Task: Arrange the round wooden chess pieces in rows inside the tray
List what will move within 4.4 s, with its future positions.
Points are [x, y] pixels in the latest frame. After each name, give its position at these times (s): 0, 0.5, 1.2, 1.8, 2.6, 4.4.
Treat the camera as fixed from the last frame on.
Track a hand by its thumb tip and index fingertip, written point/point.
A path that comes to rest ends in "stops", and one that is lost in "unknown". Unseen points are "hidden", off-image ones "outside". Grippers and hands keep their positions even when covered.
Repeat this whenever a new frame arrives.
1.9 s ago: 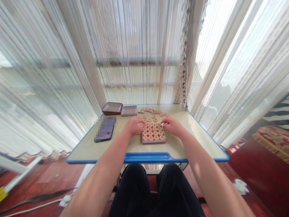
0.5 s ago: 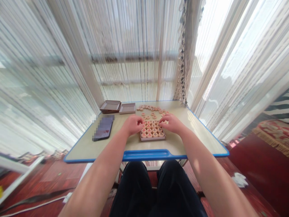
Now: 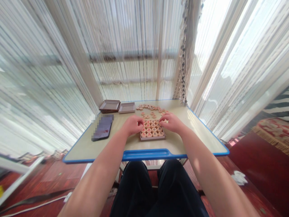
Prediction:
left hand: [141, 125]/[143, 127] [141, 125]/[143, 126] [141, 123]/[143, 125] [141, 124]/[144, 126] [141, 124]/[144, 125] [90, 105]/[95, 105]
right hand: [161, 122]/[160, 123] [162, 122]/[160, 123] [162, 120]/[159, 120] [162, 120]/[159, 121] [162, 121]/[159, 120] [109, 102]/[109, 99]

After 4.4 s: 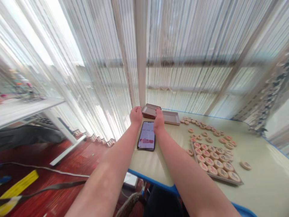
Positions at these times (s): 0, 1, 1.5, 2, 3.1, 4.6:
printed brown chess box lid: [151, 110] [152, 110] [151, 108] [150, 107] [157, 107] [156, 113]
left hand: [139, 108]/[142, 109] [147, 112]/[146, 111] [146, 112]/[145, 108] unknown
right hand: [158, 110]/[157, 106] [161, 110]/[154, 111] [160, 113]/[157, 112] [153, 117]/[151, 114] [162, 114]/[160, 115] [154, 118]/[151, 122]

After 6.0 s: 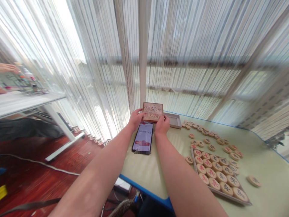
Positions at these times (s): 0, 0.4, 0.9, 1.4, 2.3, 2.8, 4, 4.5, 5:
printed brown chess box lid: [153, 112] [154, 112] [160, 108] [219, 134] [220, 168] [215, 169] stops
tray filled with chess pieces: [218, 175] [218, 175] [218, 175] [218, 175] [218, 175] [218, 175] [215, 190] hidden hidden
left hand: [144, 115]/[145, 109] [144, 115]/[146, 112] [145, 115]/[147, 105] [190, 137]/[194, 132] [206, 167]/[198, 165] [202, 165]/[192, 163] [197, 163]/[197, 158] [200, 167]/[200, 163] [190, 162]/[194, 154]
right hand: [163, 115]/[162, 115] [163, 115]/[164, 114] [173, 114]/[172, 108] [275, 155]/[253, 135] [246, 182]/[231, 175] [241, 182]/[229, 174] [236, 182]/[229, 180] [239, 183]/[229, 168] [241, 184]/[229, 169]

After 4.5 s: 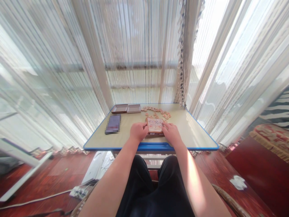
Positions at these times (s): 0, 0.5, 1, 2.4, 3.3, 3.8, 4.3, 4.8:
printed brown chess box lid: [155, 126] [155, 126] [155, 126] [155, 129] [165, 137] [182, 139] [188, 132] [185, 120]
left hand: [147, 126]/[149, 126] [143, 127]/[146, 122] [146, 125]/[147, 121] [152, 130]/[154, 125] [161, 140]/[161, 134] [183, 144]/[178, 134] [189, 136]/[186, 128] unknown
right hand: [164, 127]/[162, 123] [164, 127]/[162, 124] [162, 127]/[162, 123] [161, 129]/[158, 125] [171, 140]/[167, 134] [190, 142]/[183, 135] [195, 134]/[189, 128] [190, 122]/[186, 121]

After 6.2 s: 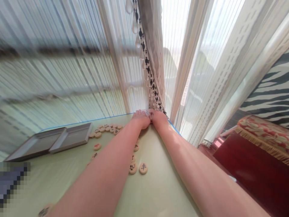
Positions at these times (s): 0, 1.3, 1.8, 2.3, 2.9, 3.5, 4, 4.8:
printed brown chess box lid: [147, 114] [148, 113] [141, 114] [143, 116] stops
empty white cardboard tray: [72, 137] [72, 137] [72, 137] [72, 137] [72, 137] [77, 135] [79, 137] [85, 125]
bunch of loose round wooden chess pieces: [111, 134] [111, 134] [111, 134] [111, 134] [114, 140] [103, 142] [106, 147] [95, 156]
left hand: [148, 115]/[143, 112] [150, 114]/[144, 114] [111, 129]/[119, 127] unknown
right hand: [152, 115]/[150, 115] [151, 114]/[150, 116] [145, 117]/[149, 117] [122, 171]/[135, 144] [105, 160]/[104, 145] [98, 168]/[96, 156] [116, 143]/[117, 132] [111, 141]/[111, 138]

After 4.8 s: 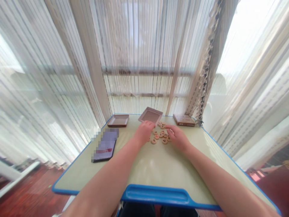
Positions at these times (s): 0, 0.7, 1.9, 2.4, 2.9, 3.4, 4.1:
empty white cardboard tray: [151, 116] [176, 141] [170, 160] stops
bunch of loose round wooden chess pieces: [161, 134] [158, 125] [161, 132] [162, 132] [160, 133] stops
left hand: [152, 128]/[155, 128] [162, 138]/[167, 136] [154, 130]/[152, 126] [152, 125]/[151, 123] [153, 120]/[150, 117] [153, 120]/[153, 120] [155, 126]/[153, 125]
right hand: [168, 129]/[165, 128] [177, 130]/[174, 126] [170, 134]/[171, 127] [169, 131]/[168, 125] [165, 126]/[166, 122] [163, 131]/[161, 125] [169, 129]/[167, 128]

